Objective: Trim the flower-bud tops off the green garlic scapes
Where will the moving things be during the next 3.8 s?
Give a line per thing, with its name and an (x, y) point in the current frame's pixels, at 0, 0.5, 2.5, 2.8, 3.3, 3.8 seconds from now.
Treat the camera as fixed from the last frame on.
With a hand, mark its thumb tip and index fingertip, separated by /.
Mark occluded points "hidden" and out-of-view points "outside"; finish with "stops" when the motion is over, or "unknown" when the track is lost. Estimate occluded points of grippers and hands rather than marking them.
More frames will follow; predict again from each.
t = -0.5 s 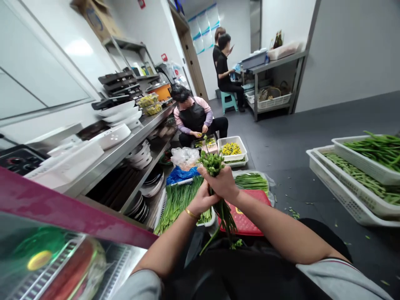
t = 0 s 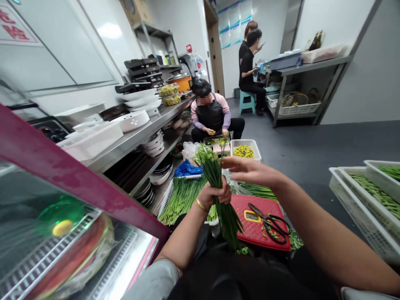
first bunch of green garlic scapes: (220, 196) (215, 203) hidden (221, 227) (219, 227) (232, 237)
black-handled scissors: (267, 223) (267, 223) (264, 219) (277, 227) (291, 258) (286, 253)
left hand: (233, 185)/(225, 191) (217, 205)/(222, 198) unknown
right hand: (223, 177)/(217, 166) (220, 149)/(219, 146) (271, 228)/(274, 223) (280, 236)/(285, 241) (294, 266)/(296, 263) (272, 251)/(277, 251)

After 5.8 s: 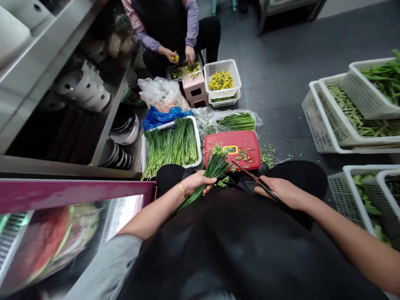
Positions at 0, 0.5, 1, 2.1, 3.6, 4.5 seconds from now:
first bunch of green garlic scapes: (203, 182) (208, 187) (203, 186) (182, 173) (184, 167) (205, 166)
black-handled scissors: (258, 180) (250, 181) (262, 183) hidden (250, 161) (250, 161)
left hand: (220, 181)/(212, 183) (222, 193)/(227, 193) (219, 187)/(222, 189) (191, 176)/(191, 175) (200, 175)/(202, 174) (227, 165)/(212, 166)
right hand: (252, 188)/(263, 192) (241, 187)/(246, 184) (256, 193)/(263, 194) unknown

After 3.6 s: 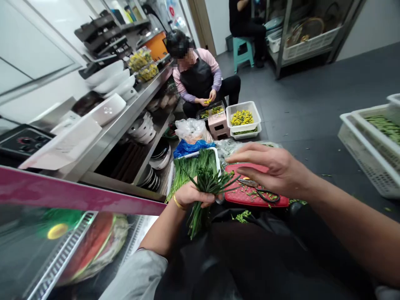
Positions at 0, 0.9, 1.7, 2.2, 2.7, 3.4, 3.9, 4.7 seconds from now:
first bunch of green garlic scapes: (203, 192) (219, 192) (178, 157) (190, 159) (199, 160) hidden hidden hidden
second bunch of green garlic scapes: hidden hidden hidden hidden (258, 153) (257, 151) (258, 150) (291, 123)
left hand: (214, 199)/(218, 200) (236, 193)/(226, 194) (182, 146)/(178, 149) unknown
right hand: (239, 165)/(226, 162) (248, 155)/(255, 167) (263, 182)/(263, 185) (267, 151)/(268, 151) (265, 160)/(264, 152) (264, 152)/(263, 152) (266, 148)/(266, 150) (300, 147)/(303, 145)

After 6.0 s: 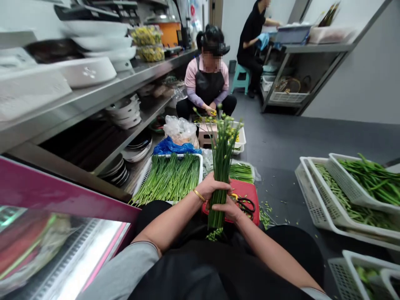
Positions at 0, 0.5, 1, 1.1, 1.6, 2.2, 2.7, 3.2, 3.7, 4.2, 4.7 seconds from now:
black-handled scissors: (242, 203) (242, 203) (242, 203) (230, 198) (237, 206) (305, 235) (330, 235) (274, 214) (243, 202) (248, 207) (248, 207)
second bunch of green garlic scapes: (221, 173) (218, 172) (216, 170) (210, 168) (202, 169) (222, 209) (225, 200) (212, 235) (212, 157) (225, 192) (225, 184)

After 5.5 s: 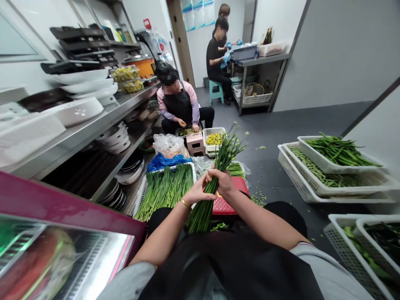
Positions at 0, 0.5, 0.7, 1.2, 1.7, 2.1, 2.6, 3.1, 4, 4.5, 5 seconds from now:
second bunch of green garlic scapes: (211, 185) (204, 184) (206, 186) (206, 195) (197, 193) (203, 195) (196, 193) (202, 196) (199, 197) (204, 197) (189, 191)
small handful of long garlic scapes: hidden hidden hidden (233, 168) (293, 178) (248, 177) (301, 163) (240, 169) (277, 149) (236, 163) (278, 160)
left hand: (218, 201)/(218, 183) (208, 200)/(214, 194) (211, 204)/(209, 201) (210, 214)/(207, 211) (203, 208)/(200, 205) (208, 212)/(205, 209) (202, 210)/(201, 208) (207, 217)/(202, 215) (207, 215)/(202, 210) (210, 217)/(204, 212) (197, 203)/(195, 202)
right hand: (208, 169)/(212, 172) (198, 175)/(199, 173) (211, 178)/(211, 173) (243, 157)/(241, 160) (308, 134)/(305, 141) (235, 151)/(235, 155) (328, 129)/(310, 146) (222, 151)/(220, 150) (309, 105)/(302, 126) (222, 139)/(224, 142) (301, 128)/(298, 144)

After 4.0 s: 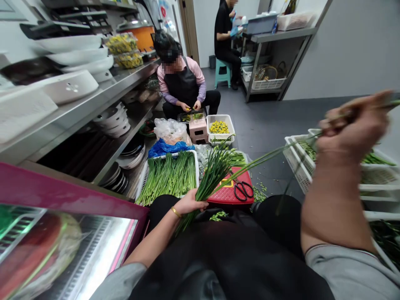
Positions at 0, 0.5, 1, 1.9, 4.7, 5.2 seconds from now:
second bunch of green garlic scapes: (203, 187) (209, 188) (194, 182) stops
small handful of long garlic scapes: (300, 143) (250, 156) (300, 156) (304, 145) hidden (238, 150)
left hand: (212, 207)/(206, 201) (214, 209)/(208, 203) (202, 195)/(199, 193) (202, 200)/(200, 198) (197, 201)/(195, 202) (200, 206)/(198, 205)
right hand: (360, 90)/(339, 117) (238, 128)/(237, 132) (343, 120)/(327, 139) (237, 138)/(235, 137) unknown

